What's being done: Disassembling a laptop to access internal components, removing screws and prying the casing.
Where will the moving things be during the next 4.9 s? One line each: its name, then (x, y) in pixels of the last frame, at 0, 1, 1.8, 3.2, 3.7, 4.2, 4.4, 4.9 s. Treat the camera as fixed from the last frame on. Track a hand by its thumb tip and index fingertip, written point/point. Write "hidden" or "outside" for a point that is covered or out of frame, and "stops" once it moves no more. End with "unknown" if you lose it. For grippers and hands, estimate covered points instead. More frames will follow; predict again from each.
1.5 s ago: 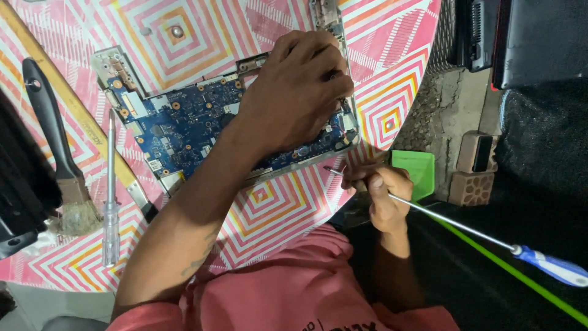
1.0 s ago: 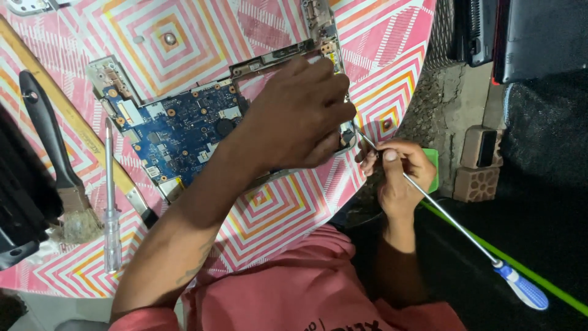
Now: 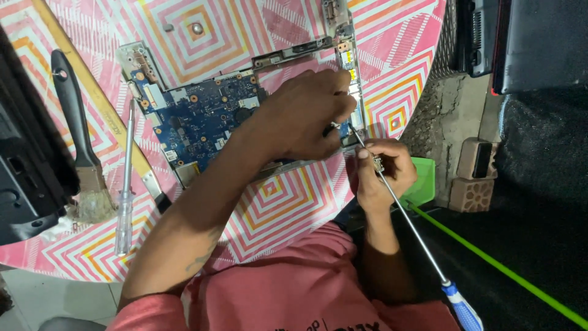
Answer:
long screwdriver with blue and white handle: (415, 232) (410, 228) (416, 244) (422, 237) (435, 237) (490, 202) (485, 204) (487, 223)
left hand: (329, 133)/(324, 123) (338, 120)/(339, 121) (260, 42)/(257, 31) (342, 127)/(342, 110) (342, 131)/(342, 112) (339, 131)/(340, 107) stops
right hand: (364, 148)/(370, 149) (376, 152)/(379, 152) (377, 155)/(380, 156) (370, 156)/(373, 159) (374, 153)/(378, 159) (377, 127)/(368, 128) (375, 124)/(366, 125) (378, 129)/(368, 125)

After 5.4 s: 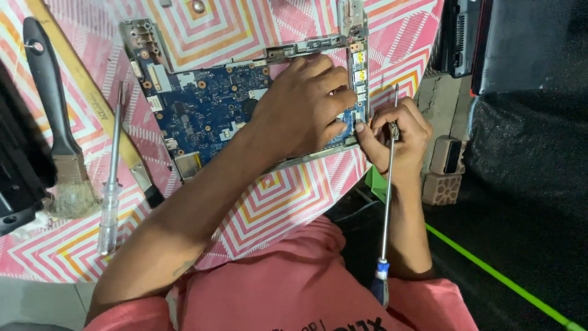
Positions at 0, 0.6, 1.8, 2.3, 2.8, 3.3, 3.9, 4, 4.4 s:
long screwdriver with blue and white handle: (389, 198) (399, 201) (385, 205) (382, 202) (369, 194) (361, 185) (387, 174) (382, 163) (411, 182)
narrow blue port circuit board: (360, 83) (360, 83) (360, 83) (361, 93) (357, 90) (354, 82) (399, 42) (385, 28) (360, 5)
left hand: (342, 123)/(344, 101) (342, 122)/(343, 100) (343, 86)/(363, 73) (344, 78)/(357, 77) (348, 91)/(362, 84) (360, 98)/(367, 82) (344, 104)/(346, 96) (343, 105)/(348, 93) (344, 106)/(342, 95)
right hand: (362, 120)/(376, 128) (373, 120)/(387, 133) (378, 118)/(392, 132) (365, 123)/(390, 137) (355, 126)/(381, 141) (360, 120)/(375, 136) (407, 80)/(423, 103) (399, 64)/(416, 86) (445, 82)/(424, 73)

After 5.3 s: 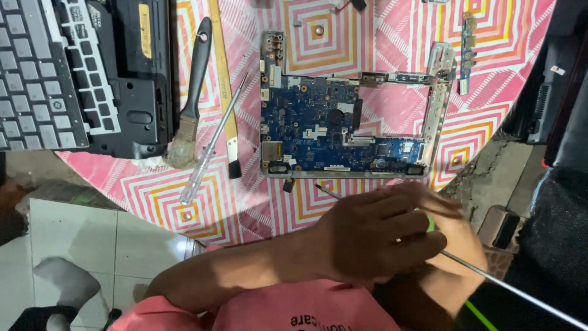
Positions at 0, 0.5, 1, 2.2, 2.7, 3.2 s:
long screwdriver with blue and white handle: (469, 266) (480, 241) (508, 210) (534, 193) (517, 153) (533, 157)
left hand: (440, 239)/(433, 243) (420, 207)/(433, 210) (445, 183)/(461, 175) (440, 173)/(459, 159) (459, 154)/(462, 152) (464, 153)/(489, 146)
right hand: (415, 205)/(441, 144) outside outside outside unknown

